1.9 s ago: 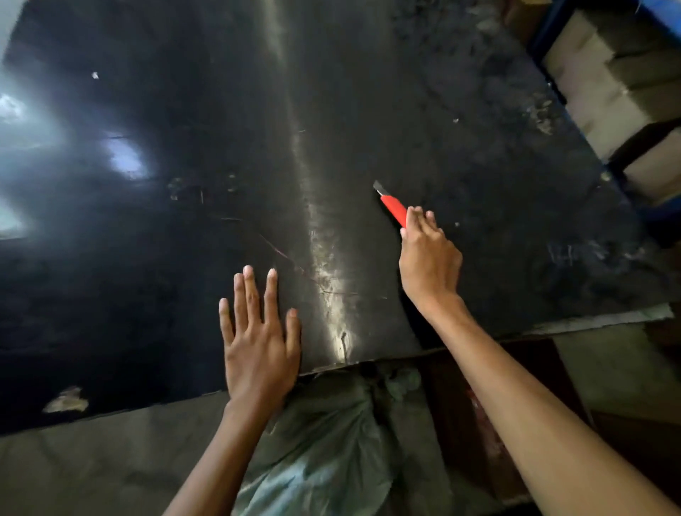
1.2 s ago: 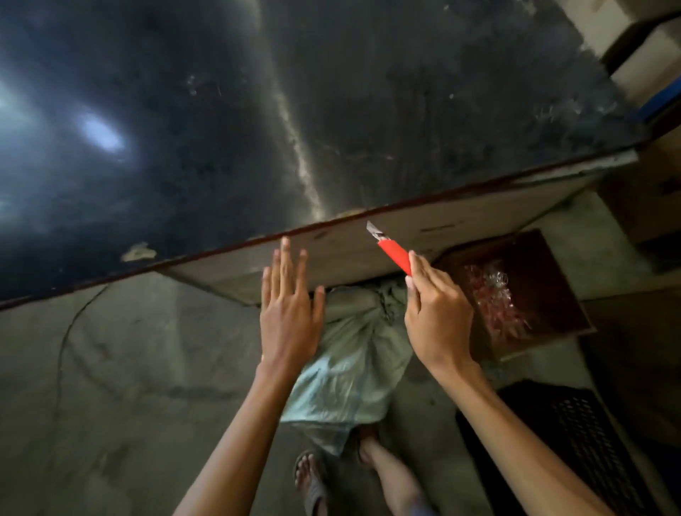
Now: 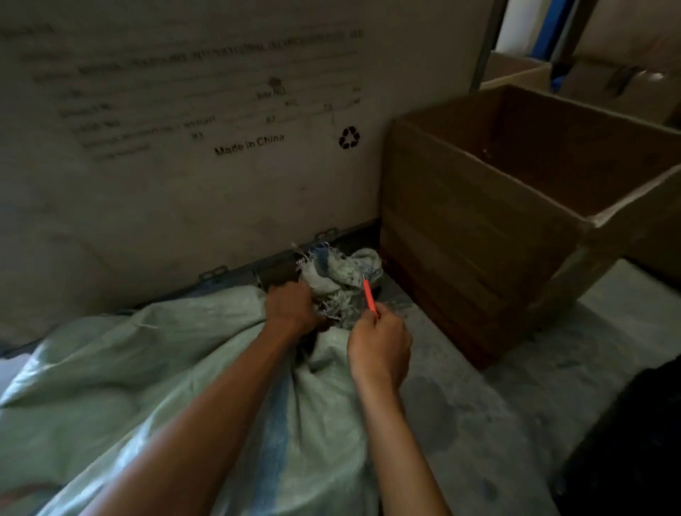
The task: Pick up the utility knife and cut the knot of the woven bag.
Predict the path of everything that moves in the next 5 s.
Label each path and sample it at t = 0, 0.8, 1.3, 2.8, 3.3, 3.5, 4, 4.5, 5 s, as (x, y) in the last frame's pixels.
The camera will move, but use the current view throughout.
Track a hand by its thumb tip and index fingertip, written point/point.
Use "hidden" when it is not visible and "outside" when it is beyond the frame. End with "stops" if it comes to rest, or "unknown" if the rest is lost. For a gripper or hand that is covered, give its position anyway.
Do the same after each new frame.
red utility knife: (369, 297) (197, 131) (239, 141) (241, 216) outside outside outside outside outside
pale green woven bag: (245, 404) (174, 419) (161, 434) (184, 450) (170, 462) (163, 468) (142, 485) (142, 488) (111, 488)
red plastic tie: hidden hidden (244, 174) (182, 288) (127, 266) (100, 255) (7, 217) (19, 211) (16, 238)
left hand: (332, 317)/(305, 300) (93, 262)/(181, 280) (88, 345)/outside (80, 294)/(160, 305) unknown
right hand: (376, 307)/(372, 296) (187, 159)/(186, 191) (197, 210)/(215, 189) (217, 217)/(245, 256) outside/(109, 278) outside/(86, 287) outside/(107, 300) outside/(107, 306) (1, 369)/(153, 297)

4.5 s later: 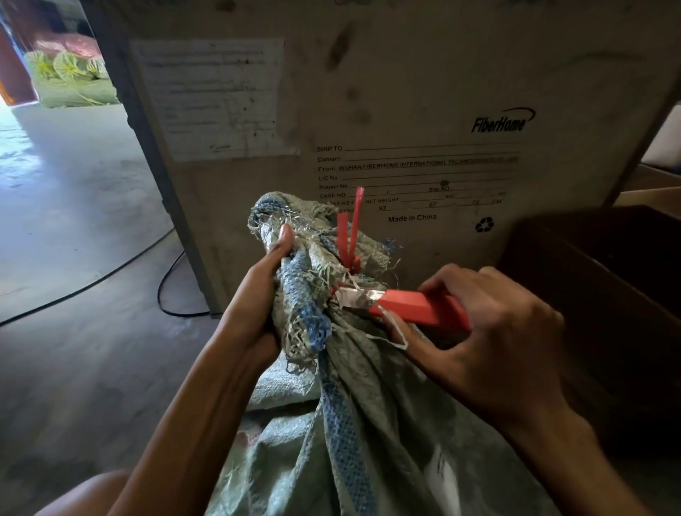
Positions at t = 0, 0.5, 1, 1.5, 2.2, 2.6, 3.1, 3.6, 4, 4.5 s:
red utility knife: (415, 306) (417, 309) (418, 313) (413, 307) (413, 309) (418, 296) (512, 219) (475, 328) (457, 266) (428, 281)
pale green woven bag: (346, 415) (333, 407) (338, 405) (342, 398) (341, 387) (338, 373) (360, 357) (331, 397) (339, 394) (351, 381)
red plastic tie: (349, 250) (356, 264) (353, 260) (353, 253) (355, 256) (358, 241) (403, 268) (330, 264) (413, 298) hidden
left hand: (296, 230)/(331, 251) (306, 279)/(301, 275) (302, 278)/(309, 276) (306, 276)/(322, 277) (308, 278)/(318, 261) (318, 259)/(355, 266) (355, 296)/(378, 301) (292, 294)/(305, 300) (355, 321)/(361, 281) (344, 280)/(366, 281)
right hand: (387, 316)/(425, 306) (392, 318)/(431, 307) (396, 323)/(430, 307) (391, 316)/(423, 300) (390, 315)/(423, 301) (396, 300)/(429, 293) (505, 204)/(528, 216) (485, 312)/(501, 337) (475, 257)/(468, 309) (443, 276)/(423, 303)

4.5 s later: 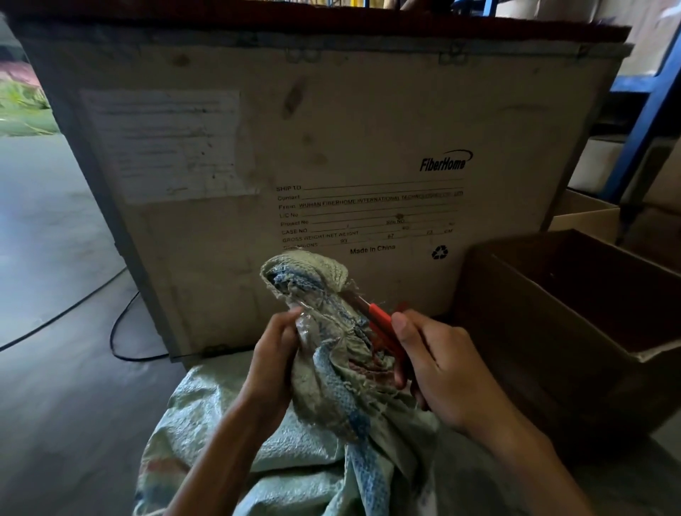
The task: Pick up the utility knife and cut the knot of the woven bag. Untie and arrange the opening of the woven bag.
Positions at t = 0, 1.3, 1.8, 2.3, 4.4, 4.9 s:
red utility knife: (383, 319) (379, 354) (419, 308) (418, 309) hidden (441, 324)
pale green woven bag: (314, 426) (306, 424) (326, 439) (331, 439) hidden hidden
left hand: (306, 319)/(327, 320) (259, 292)/(290, 295) (331, 308)/(360, 328) (370, 347)/(361, 317) unknown
right hand: (395, 315)/(380, 340) (379, 346)/(384, 362) (379, 338)/(389, 307) (384, 334)/(390, 310) unknown

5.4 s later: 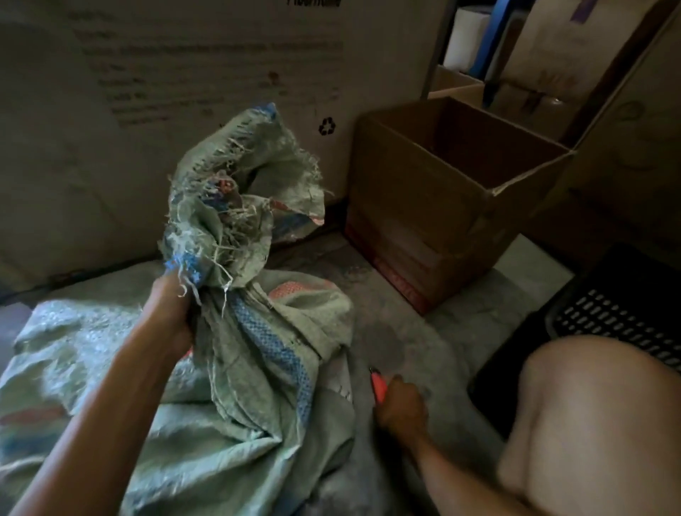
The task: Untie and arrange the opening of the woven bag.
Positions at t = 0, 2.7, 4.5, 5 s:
red utility knife: (379, 387) hidden (360, 359) (360, 359)
pale green woven bag: (208, 372) (178, 333) (192, 298) (212, 295)
left hand: (208, 261)/(228, 278) (135, 209)/(142, 201) (166, 197)/(172, 167) unknown
right hand: (379, 401)/(390, 383) (183, 263)/(194, 245) (237, 196)/(221, 210) unknown

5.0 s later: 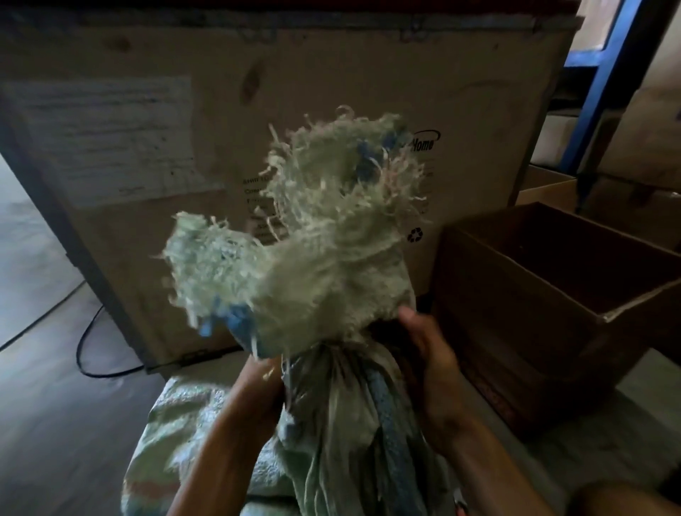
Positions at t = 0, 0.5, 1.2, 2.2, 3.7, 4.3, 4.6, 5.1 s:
pale green woven bag: (318, 412) (328, 407) (328, 426) (315, 405) (338, 426) (329, 441) (341, 439) (359, 410)

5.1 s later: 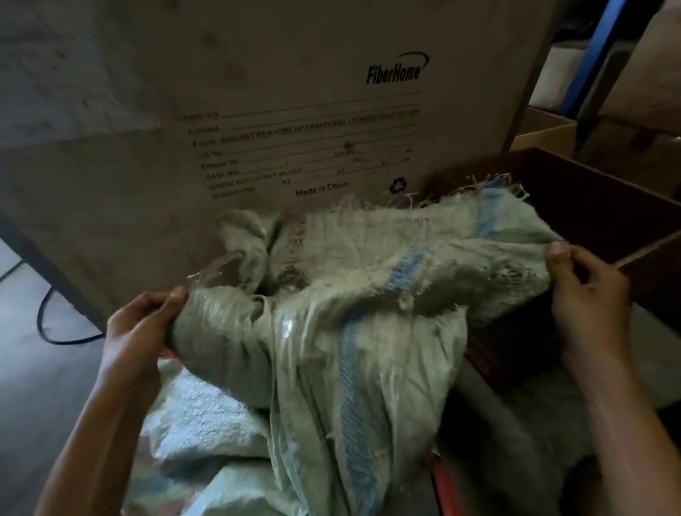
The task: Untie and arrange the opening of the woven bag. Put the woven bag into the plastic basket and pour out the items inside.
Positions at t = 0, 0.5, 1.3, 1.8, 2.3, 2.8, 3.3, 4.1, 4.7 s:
pale green woven bag: (325, 383) (292, 424) (290, 393) (354, 268) hidden hidden hidden outside outside
left hand: (182, 286)/(188, 298) (295, 332)/(265, 312) (316, 316)/(289, 316) (237, 236)/(228, 262) unknown
right hand: (561, 239)/(536, 244) (357, 366)/(406, 317) (404, 360)/(410, 356) (565, 400)/(542, 407) unknown

